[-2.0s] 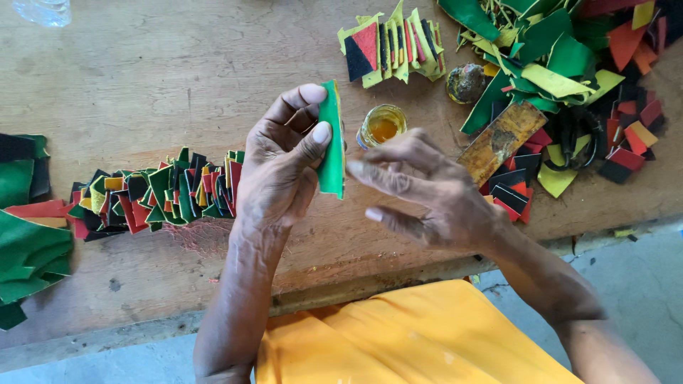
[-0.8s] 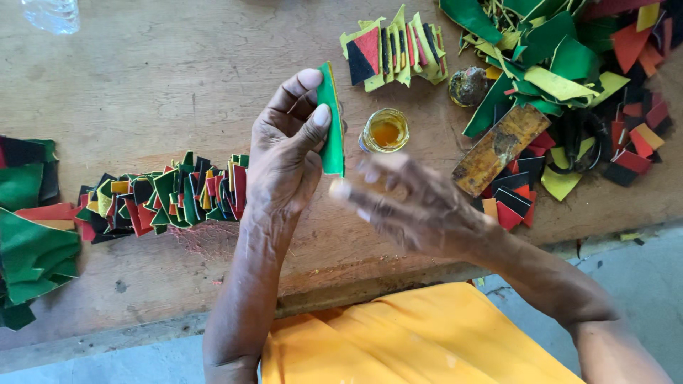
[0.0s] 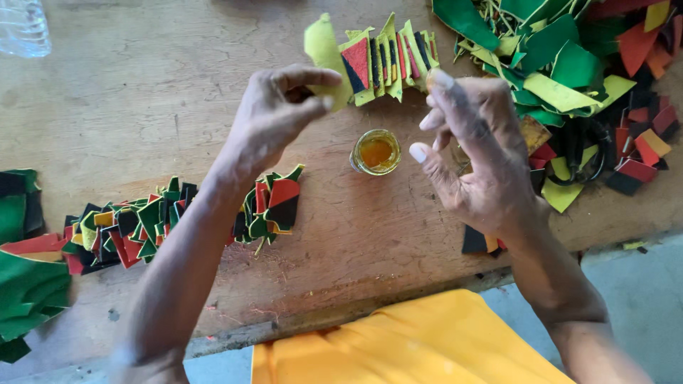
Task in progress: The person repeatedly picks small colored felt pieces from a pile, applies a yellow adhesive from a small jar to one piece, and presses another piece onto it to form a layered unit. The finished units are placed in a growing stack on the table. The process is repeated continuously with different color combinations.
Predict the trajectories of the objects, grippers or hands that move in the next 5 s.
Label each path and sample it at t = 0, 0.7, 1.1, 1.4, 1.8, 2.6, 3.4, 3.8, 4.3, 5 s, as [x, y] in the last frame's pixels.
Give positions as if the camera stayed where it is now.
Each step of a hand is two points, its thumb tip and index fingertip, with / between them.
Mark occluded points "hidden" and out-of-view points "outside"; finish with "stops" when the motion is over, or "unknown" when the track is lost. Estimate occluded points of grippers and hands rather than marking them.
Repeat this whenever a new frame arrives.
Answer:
long green and yellow felt strip: [326, 60] [349, 72] [343, 62] stops
red and black felt piece: [283, 203] [283, 203] [283, 203] [283, 203] [291, 207] [328, 180] [314, 158] [310, 145] [325, 169] [343, 68]
left hand: [325, 107]/[331, 84] [351, 93]/[350, 66] [307, 143]/[306, 129] [280, 197]/[283, 180] [285, 198]/[299, 177] [327, 164]/[316, 139] [311, 146]/[300, 120] [305, 137]/[296, 110] [324, 166]/[312, 132] [338, 80]/[339, 60]
right hand: [416, 143]/[441, 86] [411, 157]/[424, 88] [402, 185]/[385, 132] [385, 181]/[376, 145] [402, 192]/[393, 159] [364, 225]/[349, 145] [361, 200]/[337, 194] [363, 210]/[338, 202] [406, 97]/[374, 70] [423, 126]/[439, 75]

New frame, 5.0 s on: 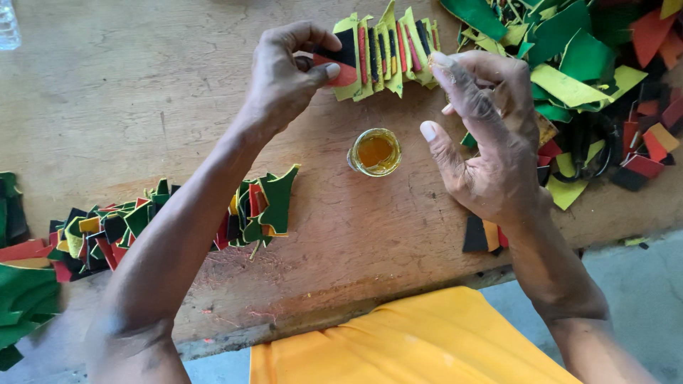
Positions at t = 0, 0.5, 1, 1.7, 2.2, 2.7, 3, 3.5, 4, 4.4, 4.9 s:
pointed green and yellow felt piece: [277, 199] [277, 199] [277, 199] [280, 187] [315, 196] [305, 190] [305, 173] [307, 166] [330, 195] [301, 161] [297, 149]
left hand: [334, 69]/[335, 48] [333, 80]/[331, 57] [268, 196]/[268, 178] [277, 172]/[270, 159] [313, 187]/[309, 140] [307, 180]/[304, 133] [305, 165]/[297, 121] [303, 159]/[298, 114] [325, 183]/[324, 140] [303, 157]/[295, 114] [299, 148]/[289, 106]
right hand: [422, 123]/[439, 71] [393, 168]/[384, 113] [381, 176]/[374, 140] [408, 195]/[407, 151] [357, 217]/[358, 130] [353, 220]/[336, 170] [348, 224]/[327, 186] [351, 178]/[328, 160] [385, 103]/[343, 84] [348, 195]/[324, 168] [356, 203]/[325, 207]

